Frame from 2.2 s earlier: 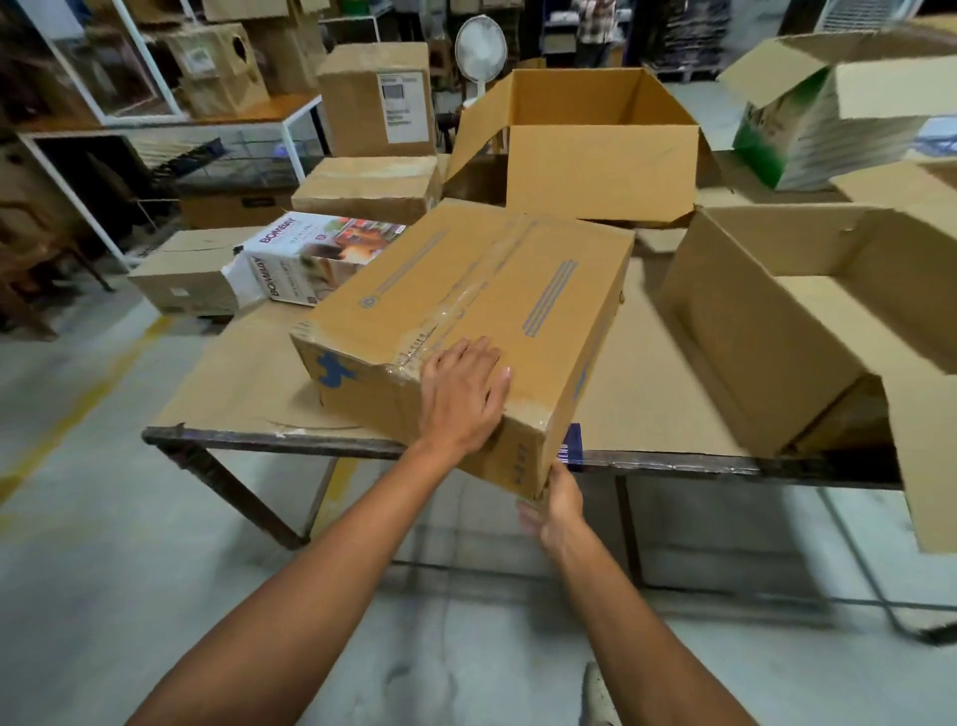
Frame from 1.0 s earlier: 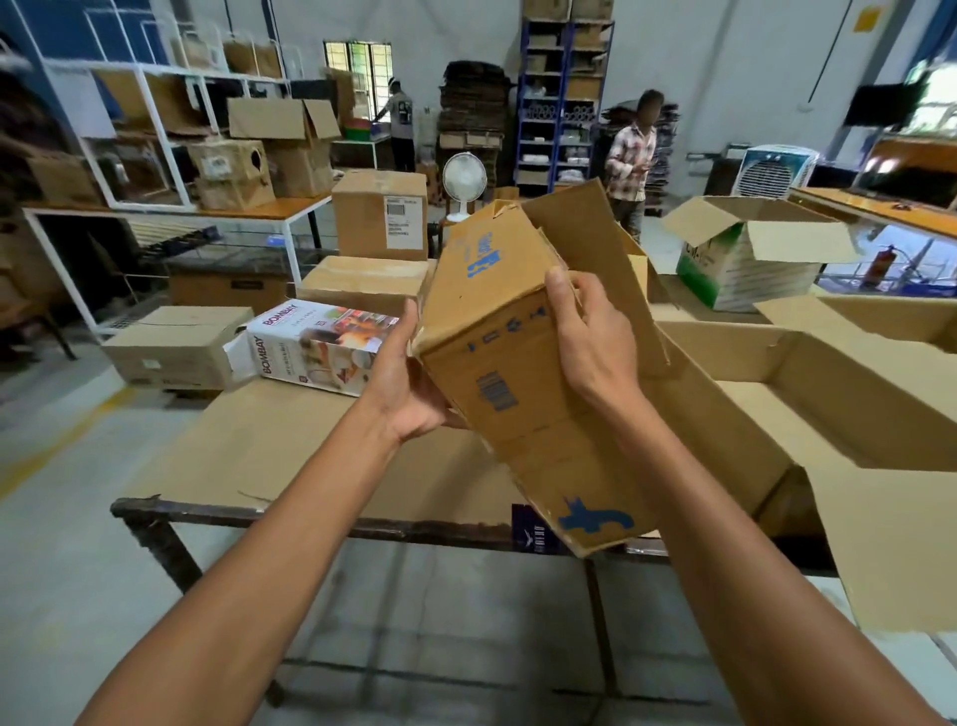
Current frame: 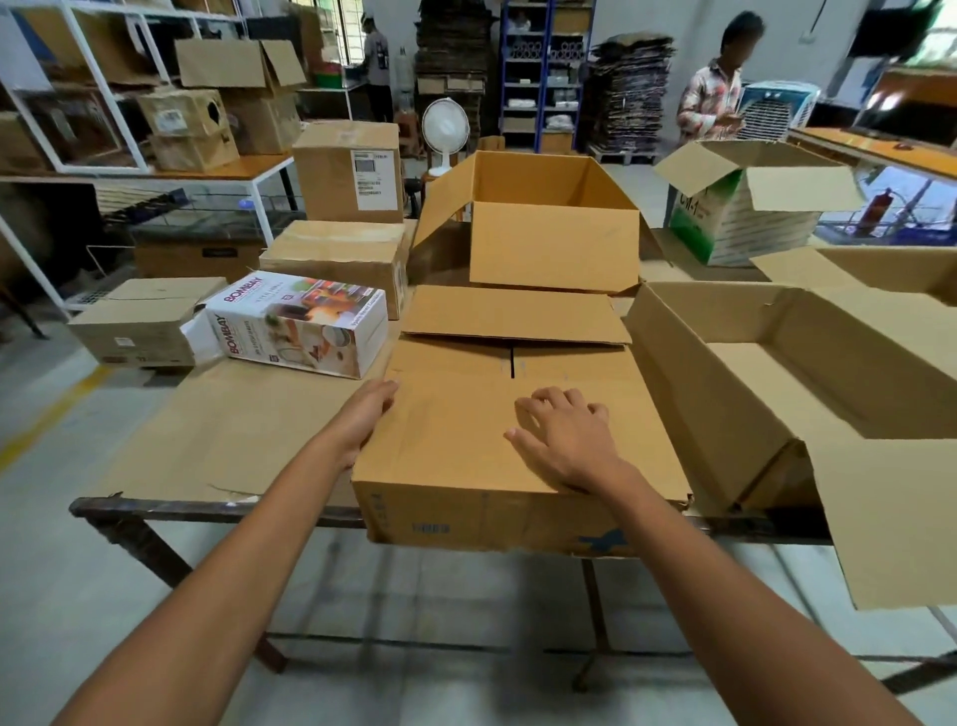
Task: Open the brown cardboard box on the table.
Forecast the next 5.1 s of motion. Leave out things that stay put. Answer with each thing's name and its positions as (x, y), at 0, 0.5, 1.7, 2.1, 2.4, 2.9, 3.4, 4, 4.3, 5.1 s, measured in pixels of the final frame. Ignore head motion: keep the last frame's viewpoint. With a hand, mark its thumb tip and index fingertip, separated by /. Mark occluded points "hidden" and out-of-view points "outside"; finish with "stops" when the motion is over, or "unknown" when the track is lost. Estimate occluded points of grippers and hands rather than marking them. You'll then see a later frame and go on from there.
brown cardboard box with blue logos: (516, 427) (512, 411) (507, 389) (514, 406) (521, 414) (530, 435) (563, 517) (528, 495) (522, 455) (536, 417)
left hand: (402, 381)/(417, 391) (442, 332)/(446, 307) (456, 275)/(441, 290) (482, 301)/(471, 314) (494, 371)/(472, 367) (508, 370)/(475, 325) (490, 487)/(426, 541) (483, 519)/(473, 497) (508, 427)/(508, 421) (710, 369)/(647, 365)
right hand: (510, 424)/(521, 402) (582, 341)/(581, 323) (580, 283)/(587, 302) (564, 307)/(570, 319) (545, 400)/(550, 364) (571, 369)/(578, 325) (618, 523)/(600, 504) (567, 590)/(564, 517) (594, 452)/(614, 444) (764, 327)/(756, 319)

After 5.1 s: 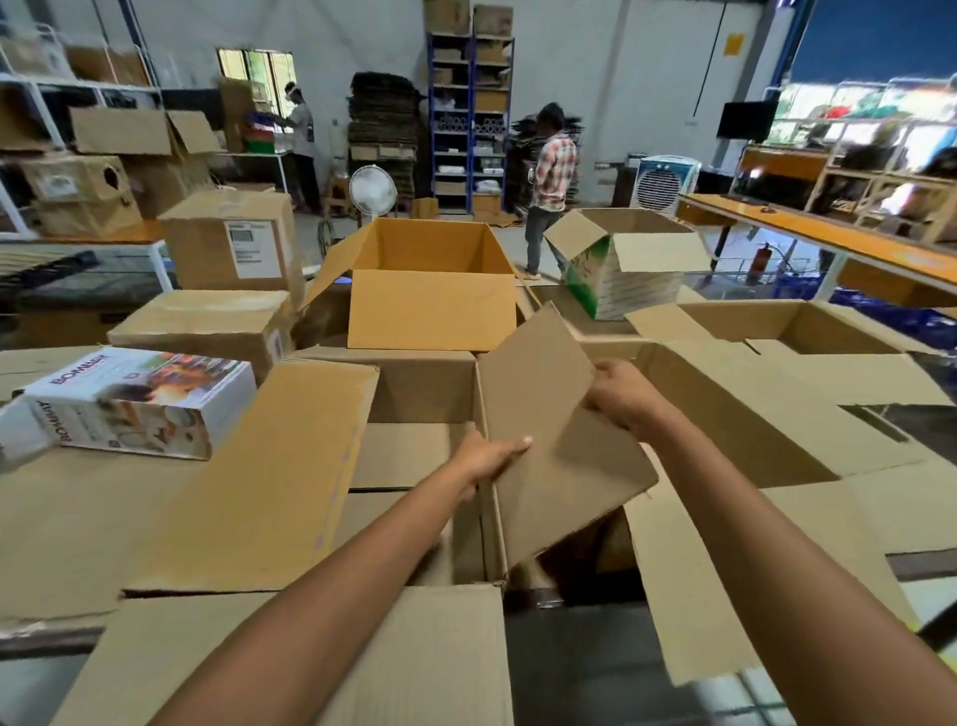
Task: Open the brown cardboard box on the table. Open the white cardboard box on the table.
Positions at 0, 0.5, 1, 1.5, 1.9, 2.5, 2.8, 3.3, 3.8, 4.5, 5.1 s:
brown cardboard box with blue logos: (359, 501) (318, 492) (332, 497) (366, 508) (377, 503) (407, 484) (427, 469) (453, 461) (443, 471) (449, 477) (449, 477)
left hand: (534, 438)/(490, 433) (484, 410)/(475, 408) (498, 442)/(506, 446) (366, 502)/(365, 483) (249, 377)/(258, 364) (78, 518)/(69, 501) (124, 505)/(133, 490) (207, 515)/(239, 518) (192, 543)/(212, 524) outside outside
right hand: (567, 397)/(572, 386) (538, 407)/(545, 408) (501, 437)/(494, 465) (462, 470)/(464, 453) (356, 479)/(371, 461) (103, 546)/(170, 529) (141, 518)/(165, 492) (173, 509)/(189, 499) (201, 562)/(236, 525) outside outside

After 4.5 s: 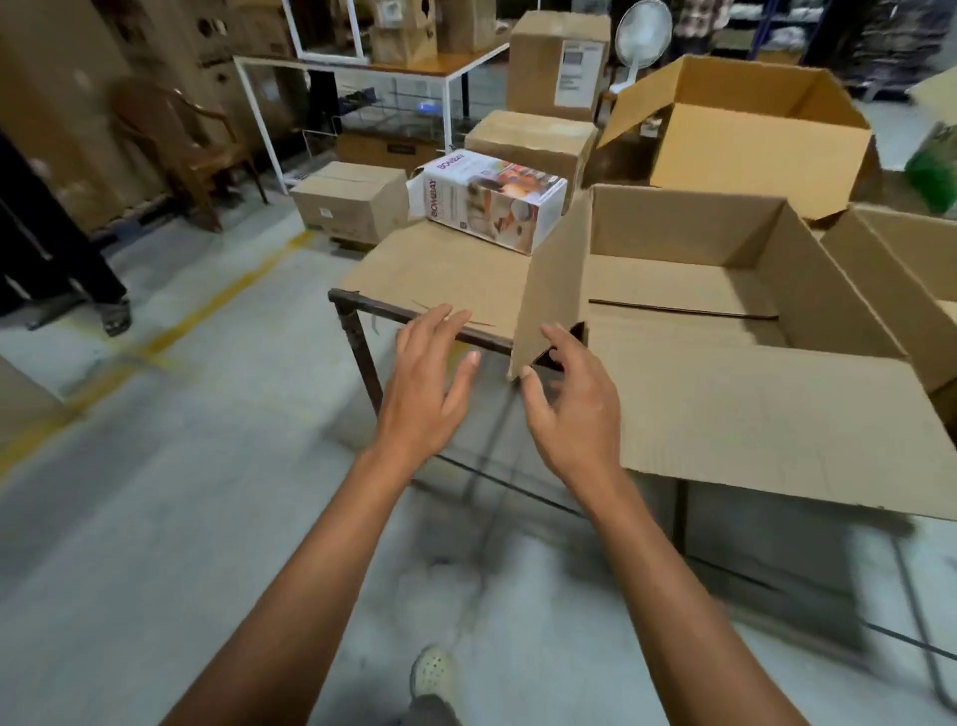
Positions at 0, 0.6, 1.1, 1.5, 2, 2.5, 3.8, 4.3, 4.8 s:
white printed Bombay box: (493, 199) (493, 199) (493, 199) (493, 199) (491, 191) (473, 186) (426, 212) (430, 215) (438, 217)
left hand: (471, 351)/(464, 315) (315, 305)/(317, 285) (362, 212)/(364, 196) (414, 156)/(412, 149) (439, 162)/(442, 174) (424, 139)/(409, 130) (419, 125)/(421, 124) (414, 126)/(418, 125) (430, 107)/(431, 97)
right hand: (528, 370)/(543, 328) (377, 308)/(393, 282) (401, 216)/(417, 197) (463, 160)/(474, 149) (482, 174)/(503, 169) (472, 168)/(491, 166) (478, 145)/(486, 128) (454, 142)/(460, 129) (449, 128)/(472, 118)

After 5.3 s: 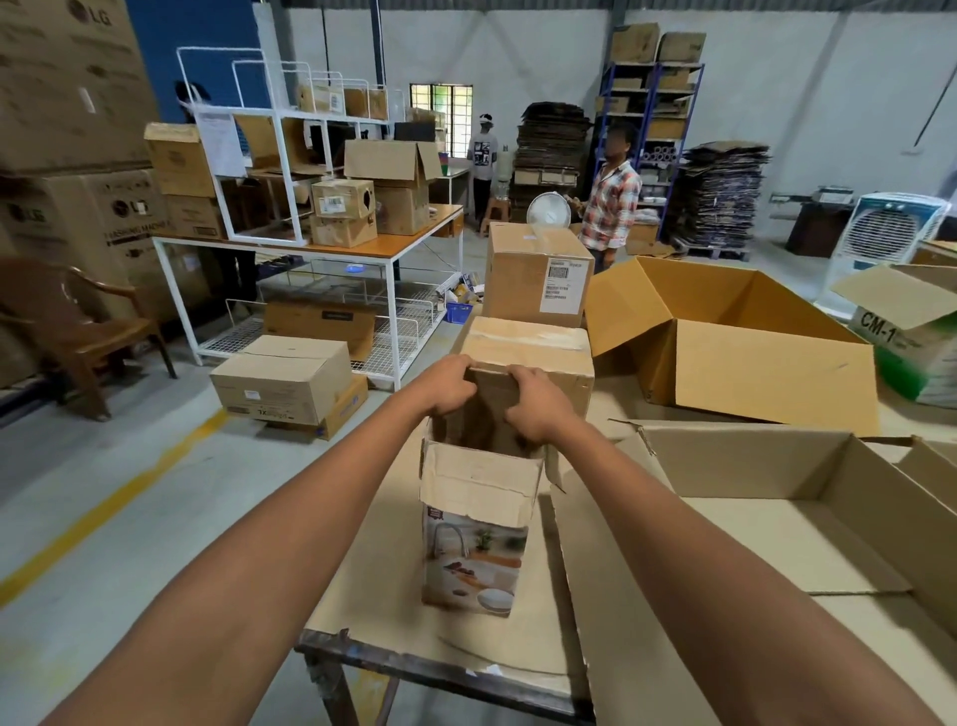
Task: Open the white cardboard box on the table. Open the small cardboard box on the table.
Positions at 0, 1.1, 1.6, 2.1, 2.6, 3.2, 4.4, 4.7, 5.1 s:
white printed Bombay box: (478, 512) (463, 466) stops
small taped cardboard box: (528, 355) (528, 355) (528, 355) (528, 355) (528, 355) (528, 355) (496, 375) (484, 365) (475, 360)
left hand: (468, 389)/(476, 376) (148, 482)/(152, 448) (77, 524)/(92, 497) (234, 414)/(245, 396) (351, 346)/(365, 336) (461, 312)/(477, 304) (481, 346)/(509, 346) (479, 337)/(499, 345) (477, 330)/(479, 352)
right hand: (504, 414)/(509, 371) (250, 483)/(277, 441) (138, 523)/(181, 488) (265, 430)/(297, 417) (360, 370)/(387, 364) (459, 341)/(482, 338) (471, 399)/(471, 403) (464, 366)/(464, 377) (462, 338)/(458, 362)

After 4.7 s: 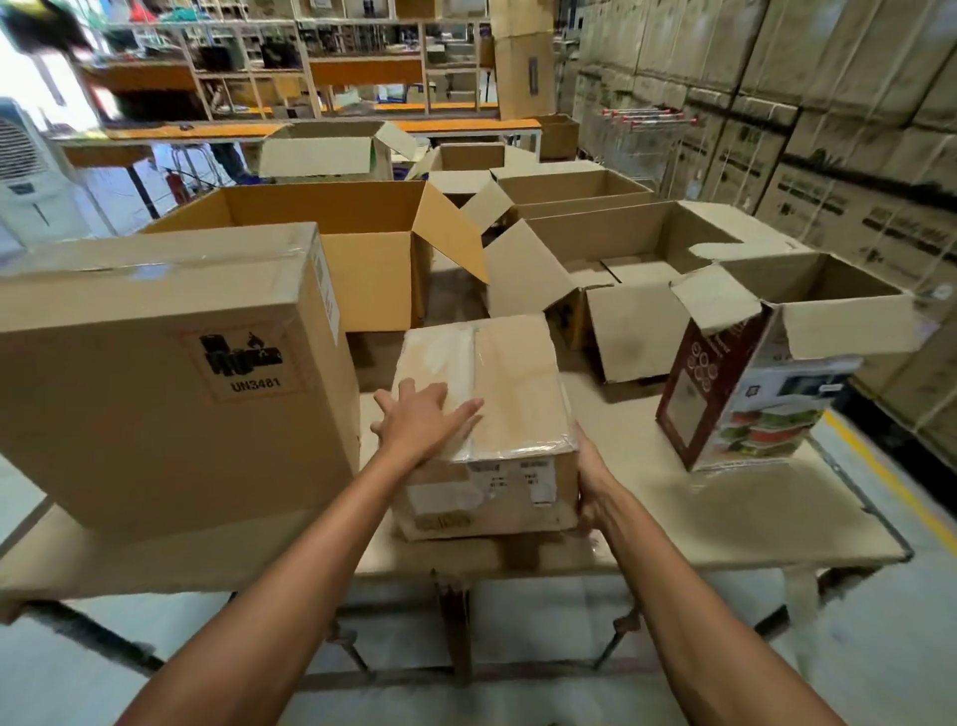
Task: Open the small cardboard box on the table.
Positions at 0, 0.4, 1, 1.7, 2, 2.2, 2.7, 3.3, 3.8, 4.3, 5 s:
small taped cardboard box: (484, 424) (514, 415) (537, 418) (502, 437) (485, 446) (485, 448) (478, 455) (481, 460) (492, 456) (484, 429) (483, 435)
left hand: (478, 398)/(446, 396) (461, 400)/(467, 424) (485, 374)/(507, 381) (424, 405)/(444, 423) (421, 401)/(421, 387) (418, 381)/(419, 371) (393, 375)/(422, 392) (454, 494)/(446, 454) (425, 370)/(431, 336) (466, 316)/(453, 295) (489, 381)/(466, 345)
right hand: (564, 411)/(523, 447) (568, 376)/(572, 410) (564, 380)/(568, 384) (496, 408)/(516, 400) (466, 420)/(494, 409) (477, 406)/(496, 405) (487, 425)/(504, 406) (485, 480)/(514, 487) (541, 376)/(560, 339) (516, 337)/(534, 304) (536, 344)/(540, 347)

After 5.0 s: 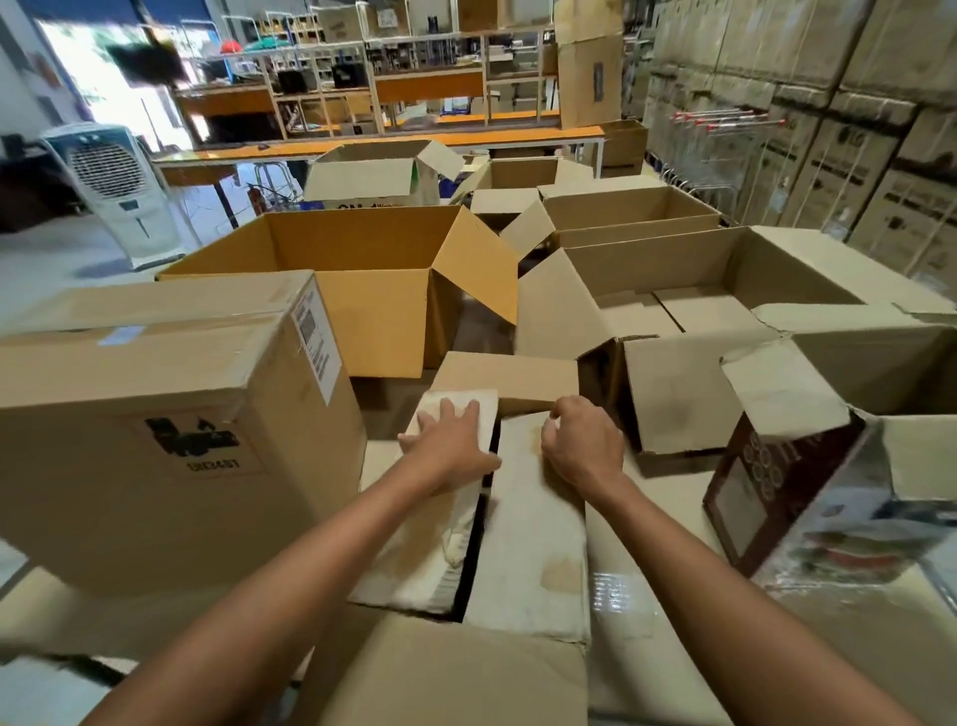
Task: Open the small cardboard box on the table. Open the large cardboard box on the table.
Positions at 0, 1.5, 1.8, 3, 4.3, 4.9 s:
small taped cardboard box: (478, 524) (512, 561) (484, 545) (490, 537) stops
left hand: (491, 458)/(471, 409) (418, 489)/(418, 487) (389, 479)/(394, 469) outside outside (33, 315)/(36, 321)
right hand: (550, 416)/(557, 418) (524, 493)/(551, 483) (663, 506)/(672, 505) outside outside/(5, 360) (205, 311)/(277, 332)

